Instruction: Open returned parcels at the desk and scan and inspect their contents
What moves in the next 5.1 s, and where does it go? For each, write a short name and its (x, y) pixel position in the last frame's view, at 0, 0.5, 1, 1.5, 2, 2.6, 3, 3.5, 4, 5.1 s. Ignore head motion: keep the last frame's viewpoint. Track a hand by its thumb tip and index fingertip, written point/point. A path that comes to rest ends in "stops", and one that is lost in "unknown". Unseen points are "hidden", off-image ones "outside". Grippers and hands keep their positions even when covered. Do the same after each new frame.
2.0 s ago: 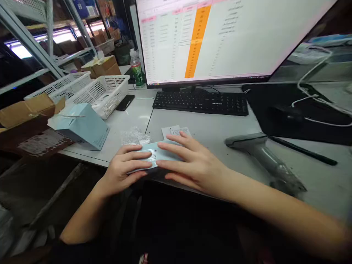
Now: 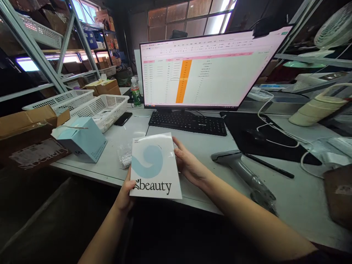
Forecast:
white and blue Sbeauty box: (155, 166) (153, 165) (154, 170) (157, 169) (159, 169) (85, 133) (109, 137) (108, 145) (111, 147) (111, 147)
small white bottle in bubble wrap: (125, 156) (125, 156) (125, 156) (125, 156) (125, 156) (125, 156) (132, 155) (145, 157) (144, 157) (159, 161)
left hand: (135, 178)/(138, 159) (135, 180)/(134, 157) (141, 177)/(144, 167) (149, 176)/(156, 174) (145, 175)/(137, 156) (99, 161)/(64, 148) (91, 153)/(98, 149) (99, 155)/(90, 149) (131, 167)/(134, 155) (141, 152)/(149, 149)
right hand: (172, 147)/(169, 137) (169, 153)/(168, 138) (163, 178)/(153, 146) (171, 180)/(160, 175) (176, 178)/(163, 167) (133, 144)/(126, 132) (142, 167)/(134, 155) (159, 163)/(153, 151) (260, 135)/(265, 134) (182, 145)/(177, 145)

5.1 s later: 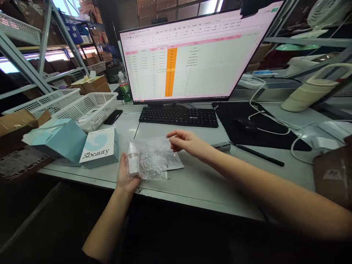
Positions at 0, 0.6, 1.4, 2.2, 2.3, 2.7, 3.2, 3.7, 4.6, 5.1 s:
small white bottle in bubble wrap: (147, 159) (127, 156) stops
white sachet with black lettering: (174, 161) (174, 161) (174, 161) (172, 153) (171, 154) (149, 154) (149, 155) (157, 160) stops
gray handheld barcode scanner: (222, 147) (231, 165) (198, 178) (219, 166) stops
black computer mouse: (246, 125) (246, 125) (246, 125) (246, 125) (254, 123) (247, 122) (249, 122) (249, 121) (253, 118) (253, 118)
left hand: (128, 151)/(137, 147) (139, 163)/(146, 154) unknown
right hand: (168, 141)/(164, 142) (221, 161)/(219, 148) (194, 188)/(187, 159) (234, 127)/(235, 122) (243, 121)/(249, 116) (241, 122)/(241, 117) (243, 123)/(244, 118) (242, 123)/(243, 119) (217, 124)/(210, 120) (230, 119)/(225, 114)

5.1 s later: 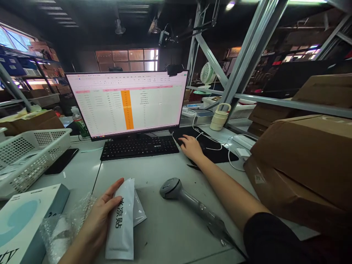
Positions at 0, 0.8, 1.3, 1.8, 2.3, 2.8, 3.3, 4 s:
white sachet with black lettering: (122, 219) (122, 222) (121, 221) (122, 222) (124, 240) (125, 246) stops
left hand: (125, 196)/(121, 180) (125, 196)/(123, 181) (125, 195)/(123, 181) (125, 195)/(123, 181) (136, 210)/(139, 198) (139, 214)/(142, 200) (139, 215)/(142, 203) (140, 220)/(145, 204)
right hand: (183, 145)/(179, 140) (192, 145)/(191, 141) (193, 145)/(191, 141) (191, 145)/(190, 141) (191, 145)/(191, 142) (189, 143)/(191, 137) (169, 150)/(164, 144) (172, 150)/(166, 148)

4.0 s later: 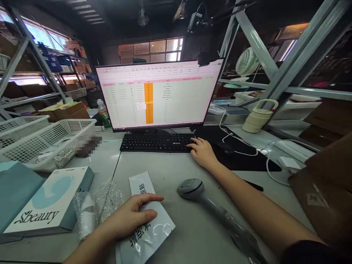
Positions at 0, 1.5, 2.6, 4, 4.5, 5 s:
white sachet with black lettering: (145, 233) (147, 230) (152, 231) (152, 228) stops
right hand: (193, 149)/(187, 146) (187, 143)/(184, 139) (219, 148)/(217, 143) stops

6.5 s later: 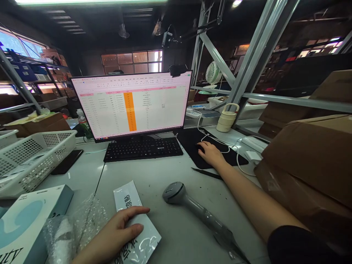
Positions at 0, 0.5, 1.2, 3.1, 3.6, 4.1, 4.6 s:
white sachet with black lettering: (137, 241) (137, 242) (137, 241) (130, 241) (25, 260) (52, 258) (36, 262)
white sachet with black lettering: (127, 197) (127, 197) (127, 197) (127, 197) (124, 206) (119, 189) (60, 238)
left hand: (144, 224)/(147, 210) (145, 225)/(147, 210) (144, 226)/(147, 210) (132, 215)/(142, 197) (2, 247)/outside outside/(16, 237) (27, 240)/(34, 212)
right hand: (199, 149)/(197, 145) (199, 149)/(197, 144) (199, 149)/(196, 145) (197, 139)/(197, 131) (139, 229)/(115, 212) (125, 196)/(125, 197) (56, 257)/outside

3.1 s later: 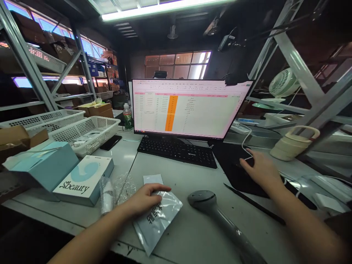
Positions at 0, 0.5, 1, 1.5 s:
white sachet with black lettering: (157, 219) (97, 194) (107, 202) (103, 198)
white sachet with black lettering: (153, 180) (151, 192) (150, 176) (113, 191)
left hand: (161, 200)/(171, 190) (90, 180)/(86, 169) (96, 198)/(90, 179) (100, 183)/(98, 169)
right hand: (241, 156)/(244, 147) (163, 215)/(145, 193) (156, 183)/(155, 184) (117, 200)/(102, 200)

